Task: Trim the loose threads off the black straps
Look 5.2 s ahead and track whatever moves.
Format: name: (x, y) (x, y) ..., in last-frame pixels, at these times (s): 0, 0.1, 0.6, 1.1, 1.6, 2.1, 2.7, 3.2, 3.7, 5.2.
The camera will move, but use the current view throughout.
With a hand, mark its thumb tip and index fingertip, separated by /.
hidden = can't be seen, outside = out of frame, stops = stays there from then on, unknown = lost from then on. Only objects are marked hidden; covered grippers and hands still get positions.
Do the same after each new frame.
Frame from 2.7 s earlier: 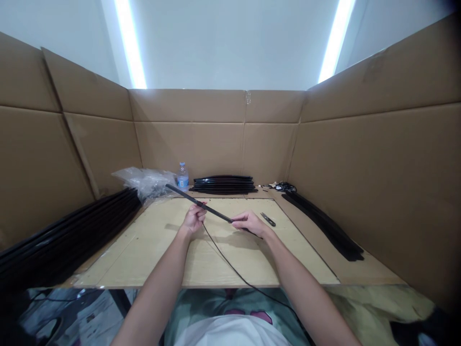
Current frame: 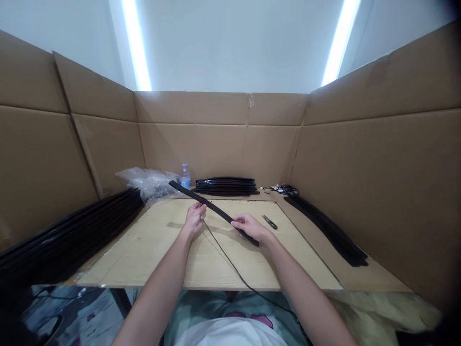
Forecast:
long curved black strap: (215, 209) (215, 208) (216, 207) (215, 210) (217, 210) (214, 207) (224, 213) (226, 213) (224, 211) (222, 211)
thin black cord: (230, 260) (229, 260) (229, 260) (229, 261) (228, 258) (222, 255) (227, 253) (229, 251) (229, 249) hidden
left hand: (208, 206)/(204, 205) (208, 205)/(204, 206) (207, 205)/(203, 206) (209, 207)/(208, 204) (209, 207)/(205, 207) (209, 203)/(208, 204) (221, 208)/(221, 212) (221, 206)/(221, 210) (218, 206)/(217, 209) unknown
right hand: (232, 224)/(233, 226) (231, 224)/(234, 225) (233, 218)/(233, 220) (231, 224)/(230, 222) (229, 226)/(236, 223) (225, 224)/(226, 218) (222, 204)/(221, 210) (223, 202)/(222, 211) (224, 201)/(221, 210) (220, 206)/(220, 214)

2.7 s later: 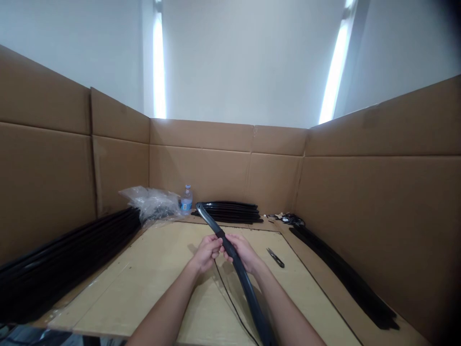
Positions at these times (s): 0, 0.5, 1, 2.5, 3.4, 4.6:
long curved black strap: (227, 245) (229, 245) (227, 243) (225, 243) (222, 250) (215, 241)
thin black cord: (229, 296) (231, 294) (231, 292) hidden (234, 304) (225, 304)
right hand: (226, 234)/(223, 241) (227, 232)/(225, 242) (228, 231)/(224, 241) (224, 237)/(223, 247) (225, 242)/(220, 261) (246, 257)/(241, 266)

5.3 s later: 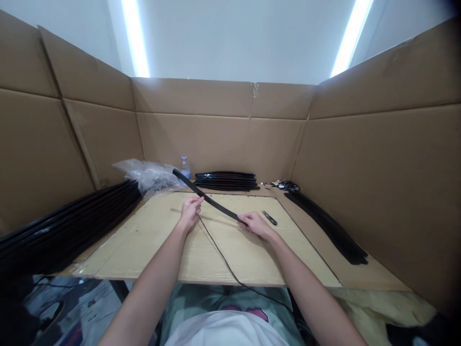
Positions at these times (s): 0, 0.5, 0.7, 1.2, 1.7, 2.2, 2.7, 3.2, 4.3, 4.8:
right hand: (239, 215)/(239, 225) (236, 222)/(241, 226) (235, 224)/(240, 225) (235, 222)/(243, 223) (237, 218)/(235, 215) (236, 225)/(240, 224) (237, 216)/(240, 225) (237, 218)/(238, 222) (236, 220)/(241, 224) (236, 221)/(237, 222)

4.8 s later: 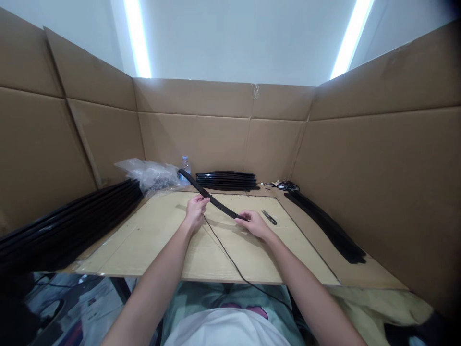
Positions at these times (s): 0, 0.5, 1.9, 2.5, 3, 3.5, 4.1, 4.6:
right hand: (236, 220)/(237, 221) (237, 219)/(239, 217) (238, 217)/(239, 213) (237, 218)/(239, 215) (238, 220)/(241, 220) (237, 215)/(236, 214) (237, 217)/(241, 218) (236, 216)/(233, 213)

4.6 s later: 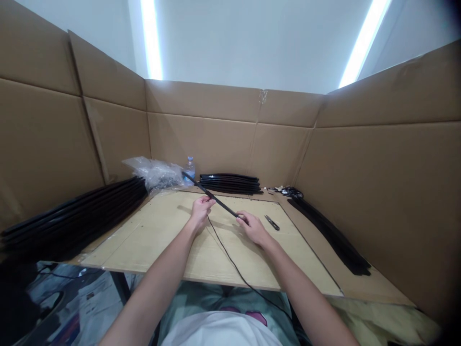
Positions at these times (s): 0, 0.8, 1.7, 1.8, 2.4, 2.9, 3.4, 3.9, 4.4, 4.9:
long curved black strap: (220, 203) (220, 204) (220, 203) (220, 202) (218, 199) (221, 202) (232, 214) (235, 218) (234, 216) (232, 212)
thin black cord: (230, 258) (232, 258) (232, 257) (230, 256) (230, 258) (229, 258) (220, 260) (221, 262) (222, 261) (225, 260)
left hand: (216, 201)/(210, 201) (217, 202)/(213, 200) (217, 202)/(211, 202) (218, 203)/(213, 201) (218, 201)/(214, 200) (219, 202)/(218, 201) (232, 214)/(232, 216) (233, 215)/(231, 221) (232, 212)/(229, 217) (227, 206)/(224, 210)
right hand: (239, 219)/(236, 216) (239, 222)/(244, 222) (242, 220)/(243, 221) (242, 219)/(243, 220) (238, 217)/(242, 217) (235, 226)/(234, 225) (233, 208)/(229, 214) (233, 209)/(230, 217) (234, 207)/(231, 216) (235, 207)/(233, 214)

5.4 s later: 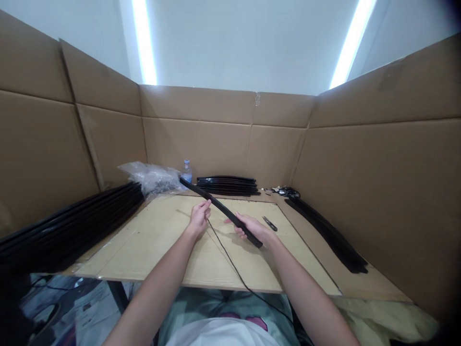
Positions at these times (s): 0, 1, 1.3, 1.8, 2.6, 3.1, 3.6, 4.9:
right hand: (236, 214)/(229, 224) (238, 222)/(239, 224) (238, 224)/(242, 225) (237, 220)/(237, 225) (233, 223)/(240, 224) (236, 221)/(240, 219) (236, 224)/(238, 222) (234, 225)/(235, 218)

